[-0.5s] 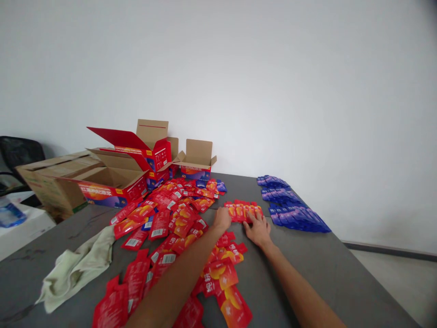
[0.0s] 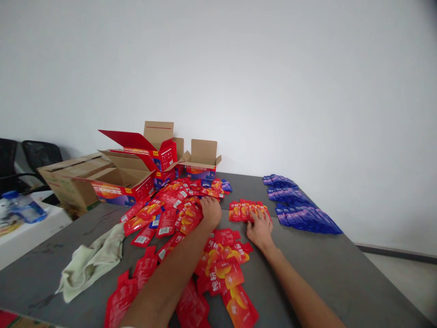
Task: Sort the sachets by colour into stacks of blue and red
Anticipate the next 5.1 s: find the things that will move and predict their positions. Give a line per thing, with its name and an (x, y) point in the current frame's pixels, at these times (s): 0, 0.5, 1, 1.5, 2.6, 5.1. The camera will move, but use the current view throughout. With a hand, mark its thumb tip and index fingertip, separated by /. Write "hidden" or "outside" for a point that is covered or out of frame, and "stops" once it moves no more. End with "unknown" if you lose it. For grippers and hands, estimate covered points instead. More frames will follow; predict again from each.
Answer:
red peach sachet: (207, 204) (222, 209) (232, 210) (233, 211) hidden hidden
red peach sachet: hidden hidden hidden hidden (229, 239) (253, 206)
left hand: (217, 206)/(215, 200) (219, 206)/(221, 205) (238, 222)/(236, 214) (219, 213)/(217, 208) (231, 223)/(238, 209) (249, 207)/(250, 204)

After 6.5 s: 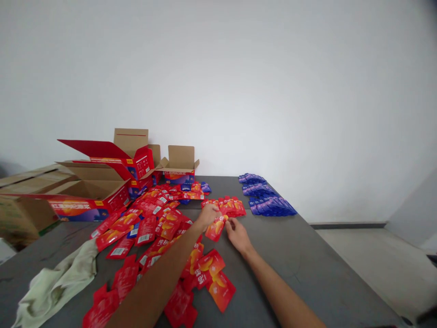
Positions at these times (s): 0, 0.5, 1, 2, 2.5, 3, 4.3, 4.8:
red peach sachet: (211, 264) (211, 264) (211, 264) (211, 252) (211, 246) (221, 225) (216, 216) (218, 203)
red peach sachet: (216, 227) (223, 215) (224, 206) (223, 206) hidden hidden hidden hidden
left hand: (221, 215)/(220, 217) (221, 214)/(216, 206) (219, 204)/(219, 201) unknown
right hand: (227, 222)/(225, 221) (227, 212)/(227, 211) (234, 212)/(234, 205) (230, 222)/(225, 215) (222, 229)/(219, 235) (228, 220)/(227, 225) (224, 216)/(224, 221) (222, 207)/(220, 206)

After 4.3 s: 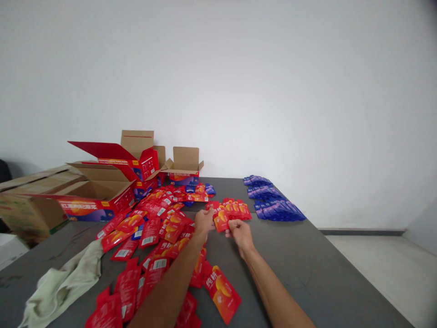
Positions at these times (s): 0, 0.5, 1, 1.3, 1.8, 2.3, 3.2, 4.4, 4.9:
red peach sachet: (221, 220) (222, 206) (223, 207) (224, 208) hidden hidden hidden hidden hidden
red peach sachet: hidden hidden hidden hidden hidden (198, 243) (190, 248) (218, 242) (221, 231)
left hand: (214, 210)/(213, 212) (218, 213)/(222, 208) (221, 215)/(222, 214) (222, 221)/(221, 220) (211, 236)/(212, 233) (196, 235)/(199, 234) (200, 227)/(201, 229) (217, 214)/(214, 226) (216, 215)/(215, 223)
right hand: (229, 220)/(229, 225) (227, 210)/(224, 209) (229, 212)/(226, 213) (229, 221)/(226, 222) (216, 243)/(216, 237) (204, 246)/(204, 246) (203, 230)/(204, 239) (222, 222)/(220, 233) (227, 215)/(225, 227)

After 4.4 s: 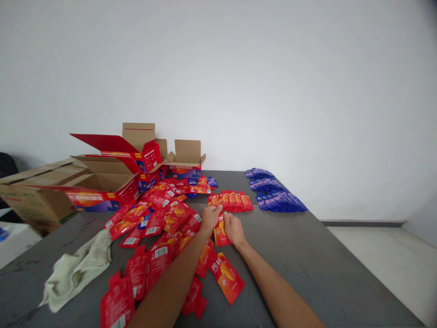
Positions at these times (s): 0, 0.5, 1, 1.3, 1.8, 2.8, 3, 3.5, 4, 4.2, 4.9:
red peach sachet: (205, 260) (205, 260) (205, 260) (205, 260) (205, 260) (205, 260) (205, 260) (207, 246) (217, 237) (218, 232) (224, 222)
red peach sachet: (221, 231) (225, 221) (218, 205) (216, 198) (218, 197) (216, 199) hidden hidden hidden hidden hidden
left hand: (220, 205)/(217, 216) (219, 206)/(218, 213) (216, 208)/(214, 204) (217, 207)/(218, 199) unknown
right hand: (225, 213)/(223, 223) (231, 206)/(228, 217) (223, 208)/(223, 207) (222, 201)/(221, 198) (222, 204)/(220, 201) (220, 217)/(217, 218) (213, 230)/(209, 231) (217, 227)/(217, 227) (224, 215)/(224, 214) (222, 215)/(222, 218) (227, 214)/(229, 223)

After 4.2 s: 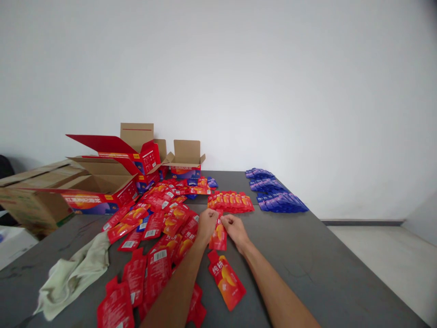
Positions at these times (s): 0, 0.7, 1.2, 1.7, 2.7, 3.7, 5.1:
red peach sachet: (227, 281) (227, 281) (227, 281) (227, 281) (227, 281) (225, 263) (233, 198)
red peach sachet: (218, 234) (225, 224) (223, 219) (238, 201) (235, 202) hidden hidden
left hand: (218, 214)/(218, 216) (224, 216)/(222, 219) (220, 211)/(220, 214) (237, 211)/(239, 203) (235, 215)/(234, 208) (214, 238)/(217, 240) (232, 197)/(233, 197)
right hand: (222, 217)/(222, 220) (228, 216)/(229, 224) (227, 219)/(229, 222) (243, 205)/(243, 200) (241, 214)/(241, 206) (225, 240)/(223, 244) (235, 203)/(233, 199)

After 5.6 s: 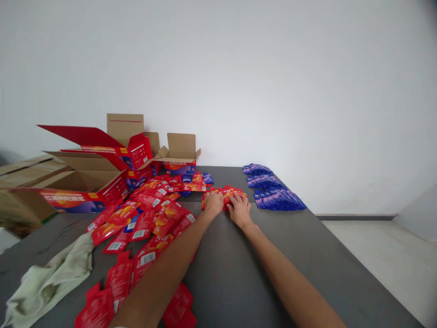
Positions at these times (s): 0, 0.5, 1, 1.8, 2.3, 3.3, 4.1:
red peach sachet: hidden (190, 243) (190, 244) (219, 223) (216, 198) (220, 197) (215, 200)
right hand: (229, 205)/(229, 197) (214, 219)/(212, 216) (208, 228)/(207, 229) (221, 211)/(224, 209) (221, 208)/(221, 198) (223, 204)/(221, 198) (208, 220)/(204, 215)

